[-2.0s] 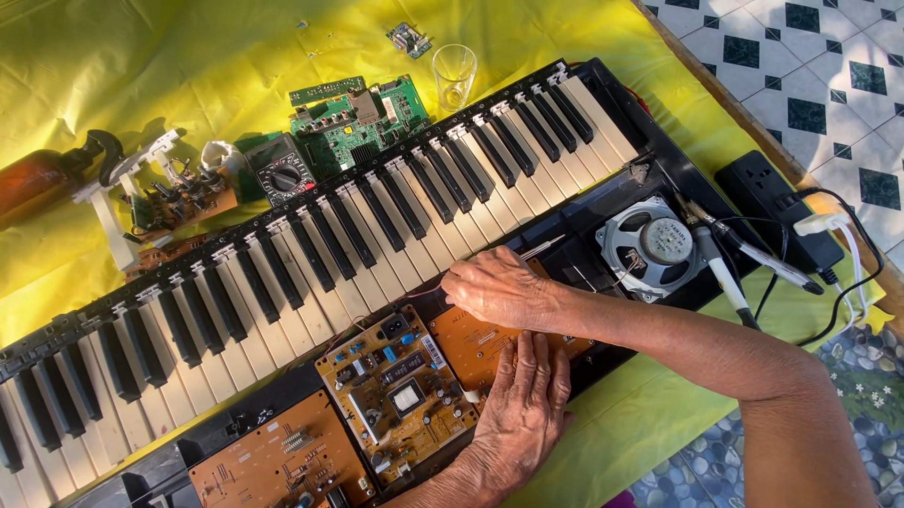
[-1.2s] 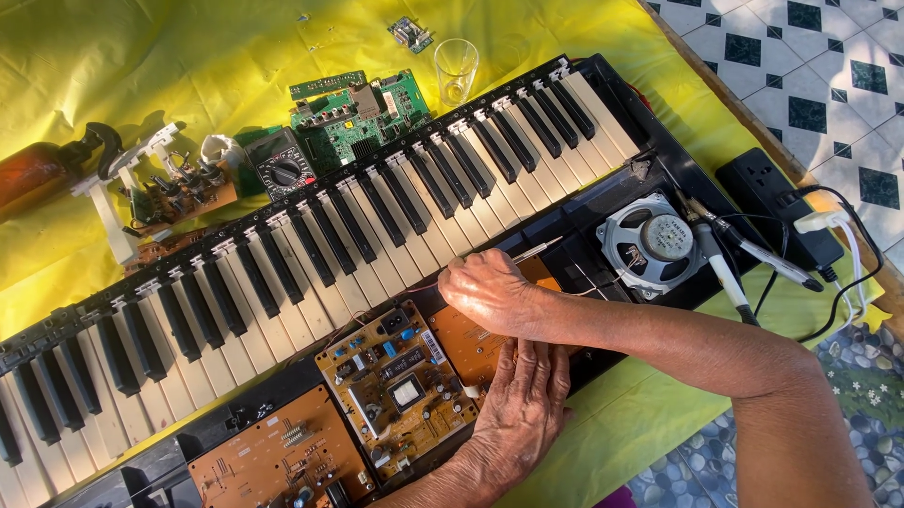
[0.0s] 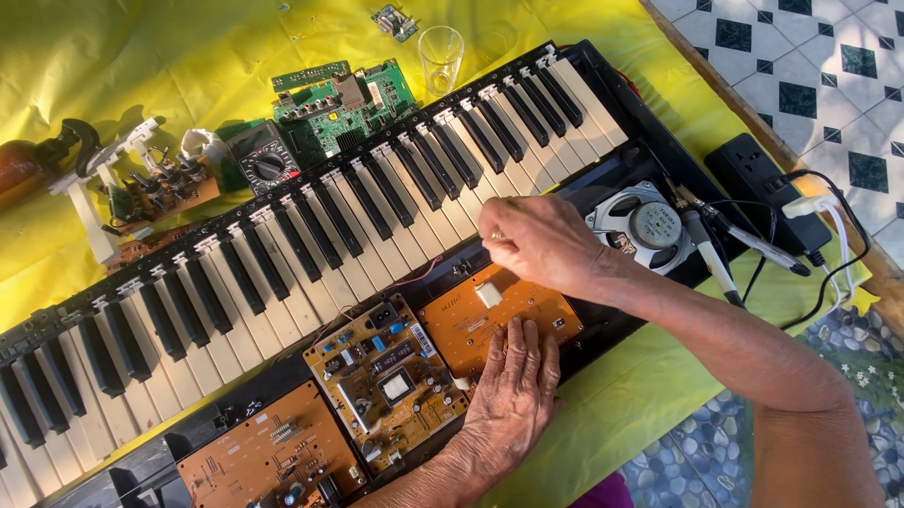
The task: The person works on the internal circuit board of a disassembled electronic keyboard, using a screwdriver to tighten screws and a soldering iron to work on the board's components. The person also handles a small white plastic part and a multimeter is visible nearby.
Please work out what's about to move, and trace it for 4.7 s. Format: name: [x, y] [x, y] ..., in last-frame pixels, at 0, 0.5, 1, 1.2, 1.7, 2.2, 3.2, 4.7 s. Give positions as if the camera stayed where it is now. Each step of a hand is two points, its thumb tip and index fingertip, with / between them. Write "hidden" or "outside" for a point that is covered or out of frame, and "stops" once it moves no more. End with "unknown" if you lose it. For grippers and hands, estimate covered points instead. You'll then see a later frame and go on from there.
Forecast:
clear-handled screwdriver with brass cap: [497, 237] [536, 244] [525, 237] [552, 222] [593, 334] [603, 390] [603, 196] [585, 198]
left hand: [560, 400]/[550, 336] [559, 398]/[552, 337] [560, 399]/[551, 337] [561, 400]/[550, 337] [560, 369]/[551, 351] [556, 377]/[556, 384] [575, 387]/[537, 337] [573, 386]/[537, 339]
right hand: [494, 235]/[492, 232] [535, 246]/[526, 250] [543, 239]/[519, 224] [533, 230]/[534, 222] [558, 355]/[567, 344] [556, 387]/[559, 368] [545, 240]/[547, 250] [536, 231]/[539, 251]

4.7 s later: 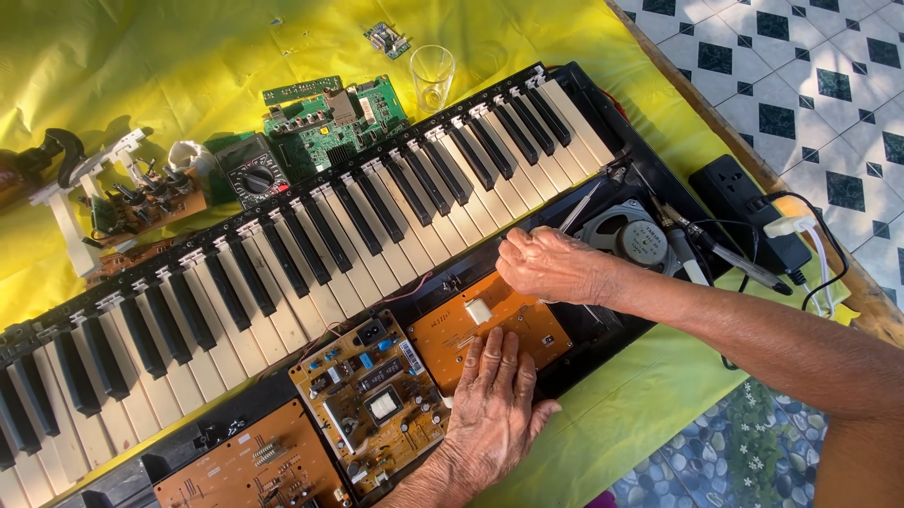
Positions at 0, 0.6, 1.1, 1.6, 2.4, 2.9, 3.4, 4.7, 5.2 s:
clear-handled screwdriver with brass cap: [572, 216] [587, 227] [596, 225] [592, 231] [586, 221] [578, 214] [585, 214] [583, 216] [547, 261]
right hand: [524, 247]/[528, 268] [527, 259]/[524, 258] [512, 253]/[526, 254] [523, 258]/[522, 256] [537, 248]/[524, 255] [541, 270]/[524, 258] [538, 252]/[524, 262] [516, 259]/[527, 257] [537, 277]/[528, 258]

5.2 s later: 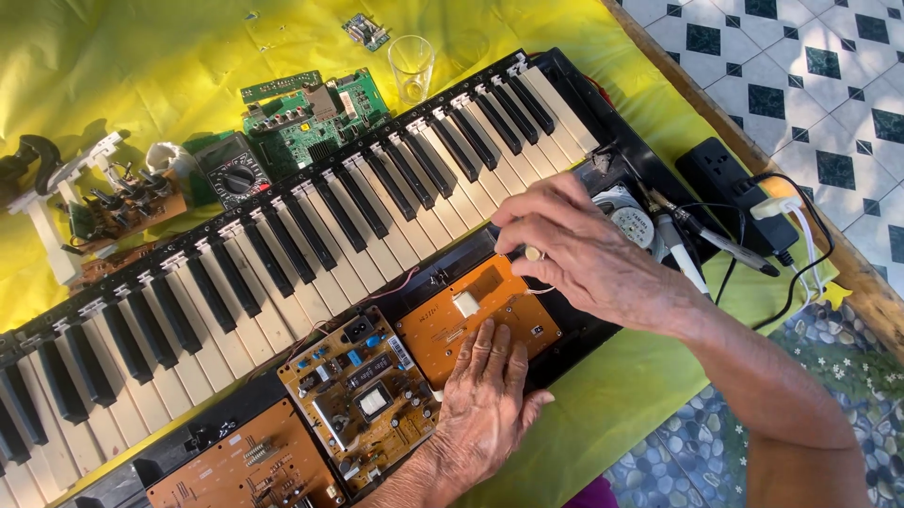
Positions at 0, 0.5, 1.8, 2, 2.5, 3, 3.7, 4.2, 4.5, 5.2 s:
clear-handled screwdriver with brass cap: [525, 254] [540, 247] [538, 247] [538, 246] [533, 244] [524, 247] [519, 243] [520, 239] [520, 246] [535, 283]
left hand: [551, 389]/[519, 341] [487, 258]/[499, 241] [476, 269]/[494, 243] [475, 270]/[494, 247] [474, 268]/[494, 248] [473, 263]/[491, 247] [524, 255]/[515, 249] [522, 256]/[514, 251] [523, 329]/[503, 322] [535, 437]/[489, 358]
right hand: [516, 270]/[506, 252] [536, 248]/[534, 243] [532, 243]/[533, 243] [531, 244]/[534, 240] [522, 242]/[532, 225] [532, 247]/[521, 235] [516, 246]/[513, 230] [514, 242]/[511, 230] [521, 243]/[519, 233] [536, 280]/[531, 273]

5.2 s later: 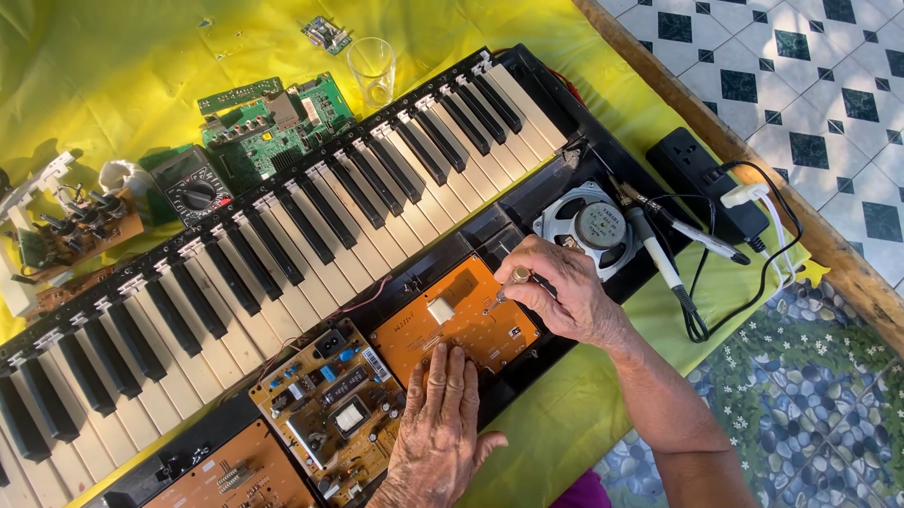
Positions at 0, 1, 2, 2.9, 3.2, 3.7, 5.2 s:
clear-handled screwdriver with brass cap: [508, 288] [504, 290] [418, 287] [446, 276] [435, 288] [432, 316] [434, 275]
left hand: [518, 442]/[469, 364] [510, 431]/[473, 364] [508, 431]/[470, 364] [381, 369]/[382, 332] [397, 342]/[396, 319] [412, 347]/[414, 353] [509, 397]/[449, 321]
right hand: [509, 285]/[505, 277] [500, 295]/[499, 282] [415, 294]/[408, 277] [449, 272]/[445, 262] [456, 270]/[451, 263] [429, 325]/[422, 313] [432, 294]/[438, 289]

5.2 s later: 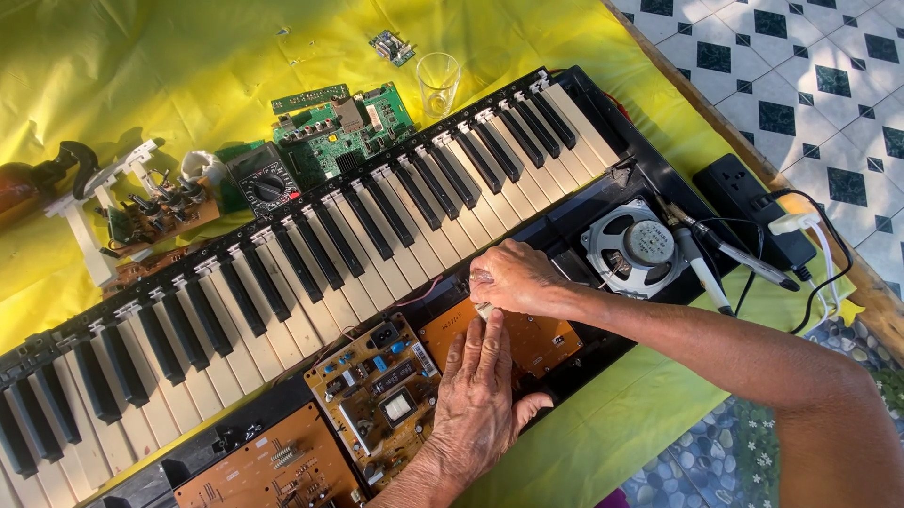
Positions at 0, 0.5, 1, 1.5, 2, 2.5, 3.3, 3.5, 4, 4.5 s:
clear-handled screwdriver with brass cap: [480, 278] [478, 271] [508, 279] [518, 282] [513, 282] [511, 271] [505, 257] [508, 263] [497, 277] [498, 277]
left hand: [555, 400]/[499, 322] [553, 395]/[501, 324] [550, 388]/[503, 328] [547, 388]/[502, 328] [546, 387]/[503, 333] [545, 386]/[503, 338] [464, 305]/[469, 307] stops
right hand: [477, 296]/[483, 292] [480, 297]/[489, 287] [505, 288]/[499, 285] [508, 288]/[504, 281] [508, 286]/[501, 282] [497, 276]/[500, 270] [490, 255]/[492, 253] [493, 264]/[493, 259] [490, 288]/[489, 267] [497, 284]/[492, 265]

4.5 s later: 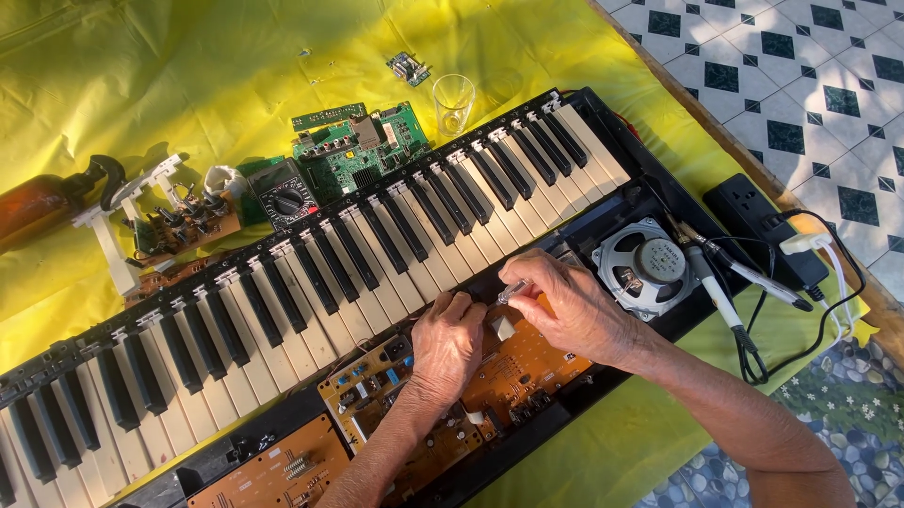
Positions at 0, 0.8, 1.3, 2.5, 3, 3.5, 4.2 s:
left hand: [474, 316]/[480, 320] [475, 313]/[482, 315] [474, 315]/[482, 316] [505, 307]/[500, 292] [512, 305]/[510, 285] [509, 306]/[511, 295] [506, 306]/[503, 296]
right hand: [510, 299]/[506, 280] [502, 301]/[504, 288] [504, 305]/[493, 293] [495, 294]/[505, 281] [504, 285]/[497, 274] [505, 295]/[496, 282] [500, 292]/[490, 279]

